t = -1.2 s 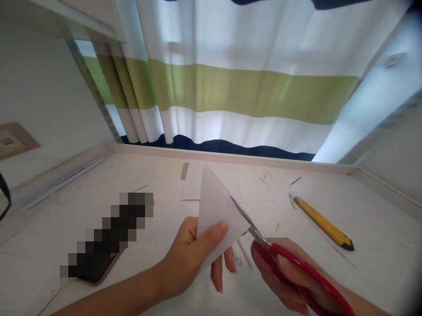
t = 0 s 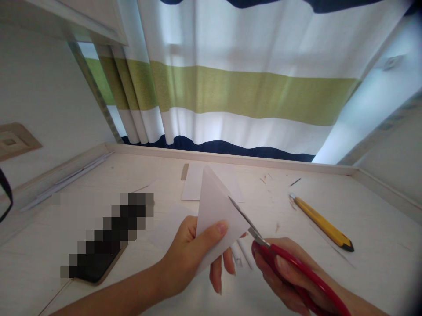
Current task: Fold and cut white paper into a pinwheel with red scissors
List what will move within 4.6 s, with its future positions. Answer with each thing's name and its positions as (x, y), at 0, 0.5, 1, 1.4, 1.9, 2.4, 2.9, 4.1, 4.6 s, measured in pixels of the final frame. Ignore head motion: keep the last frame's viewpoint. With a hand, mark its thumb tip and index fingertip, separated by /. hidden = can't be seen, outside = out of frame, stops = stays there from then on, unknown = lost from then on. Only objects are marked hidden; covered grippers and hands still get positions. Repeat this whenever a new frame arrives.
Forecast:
white paper folded into a triangle: (217, 218) (218, 218) (218, 218) (218, 218) (219, 219) (222, 223) (223, 224) (226, 227) (225, 228)
left hand: (225, 224)/(243, 239) (227, 224)/(237, 258) (227, 224)/(232, 266) (227, 225)/(244, 246) (227, 225)/(242, 253) (230, 231)/(235, 276) (230, 231)/(239, 271) (232, 235)/(237, 282) (232, 234)/(233, 285)

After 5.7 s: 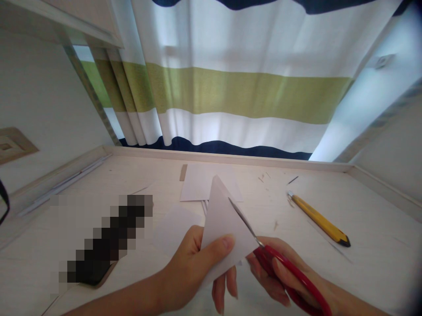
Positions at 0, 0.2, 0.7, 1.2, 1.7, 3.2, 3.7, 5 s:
white paper folded into a triangle: (225, 229) (225, 229) (226, 230) (226, 230) (226, 230) (227, 234) (230, 238) (231, 239)
left hand: (232, 236)/(241, 280) (233, 236)/(245, 278) (232, 237)/(247, 275) (233, 239)/(252, 263) (233, 239)/(251, 266) (236, 242)/(251, 275) (237, 243)/(255, 275) (239, 245)/(257, 278)
right hand: (274, 263)/(259, 277) (271, 262)/(257, 276) (272, 264)/(251, 271) (268, 262)/(252, 275) (273, 263)/(252, 277) (266, 264)/(253, 276) (270, 263)/(249, 275) (266, 262)/(248, 274)

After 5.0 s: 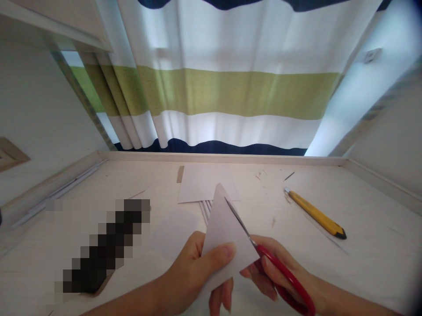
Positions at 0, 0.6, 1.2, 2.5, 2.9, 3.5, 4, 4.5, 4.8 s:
white paper folded into a triangle: (226, 239) (227, 239) (227, 241) (232, 244) (236, 246) (228, 244) (229, 244) (228, 244) (228, 248)
left hand: (235, 244)/(253, 276) (234, 243)/(251, 278) (235, 244)/(249, 281) (238, 248)/(249, 293) (235, 254)/(242, 290) (235, 249)/(253, 288) (235, 250)/(250, 287) (234, 249)/(246, 289) (241, 254)/(245, 287)
right hand: (261, 259)/(245, 272) (260, 259)/(245, 276) (258, 264)/(242, 274) (256, 262)/(237, 267) (255, 259)/(246, 280) (253, 259)/(240, 274) (253, 256)/(238, 271) (255, 258)/(239, 273) (257, 261)/(247, 278)

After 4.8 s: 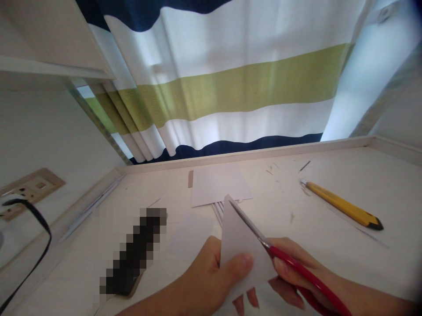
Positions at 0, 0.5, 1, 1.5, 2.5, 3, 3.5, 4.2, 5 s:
red-handled scissors: (274, 251) (269, 259) (268, 262) (268, 265) (266, 266) (265, 263) stops
white paper folded into a triangle: (240, 249) (239, 278) (240, 278) (241, 281) (239, 278) (240, 274) (237, 268) (239, 275) (240, 274)
left hand: (252, 255)/(262, 288) (228, 229)/(219, 262) (225, 232)/(215, 269) (226, 233)/(215, 270) (225, 235)/(215, 272) (224, 235)/(215, 267) (224, 234)/(217, 266) (228, 233)/(217, 270) (227, 234)/(221, 272)
right hand: (269, 261)/(263, 278) (265, 269)/(257, 275) (268, 272)/(274, 295) (268, 272)/(263, 290) (267, 277)/(250, 288) unknown

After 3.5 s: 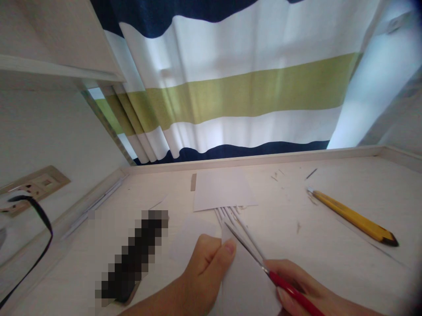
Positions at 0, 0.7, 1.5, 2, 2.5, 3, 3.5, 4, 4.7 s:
white paper folded into a triangle: (244, 283) (246, 292) (247, 290) (246, 292) (249, 297) (249, 299) (249, 297) (247, 295) (245, 298)
left hand: (231, 245)/(222, 279) (234, 244)/(221, 283) (234, 245)/(226, 285) (234, 244)/(223, 283) (238, 247)/(227, 287) (238, 250)/(224, 287) (237, 252)/(223, 287) (237, 248)/(225, 276) (227, 237)/(216, 270)
right hand: (278, 293)/(250, 291) (281, 296)/(254, 295) (276, 292)/(262, 297) (274, 291)/(268, 299) (282, 301)/(260, 295) (278, 297)/(262, 298) (273, 297)/(250, 291) (270, 291)/(264, 302) (270, 291)/(253, 290)

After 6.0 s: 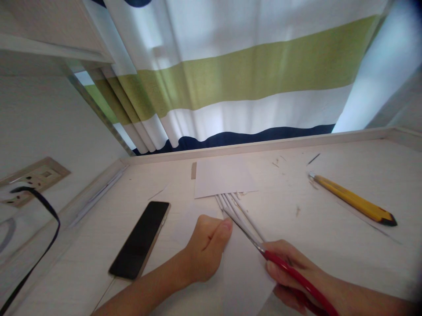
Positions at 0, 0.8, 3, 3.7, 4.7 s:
white paper folded into a triangle: (243, 271) (243, 270) (242, 272) (240, 270) (241, 256)
right hand: (264, 266)/(259, 277) (264, 262)/(269, 284) (268, 264)/(258, 268) unknown

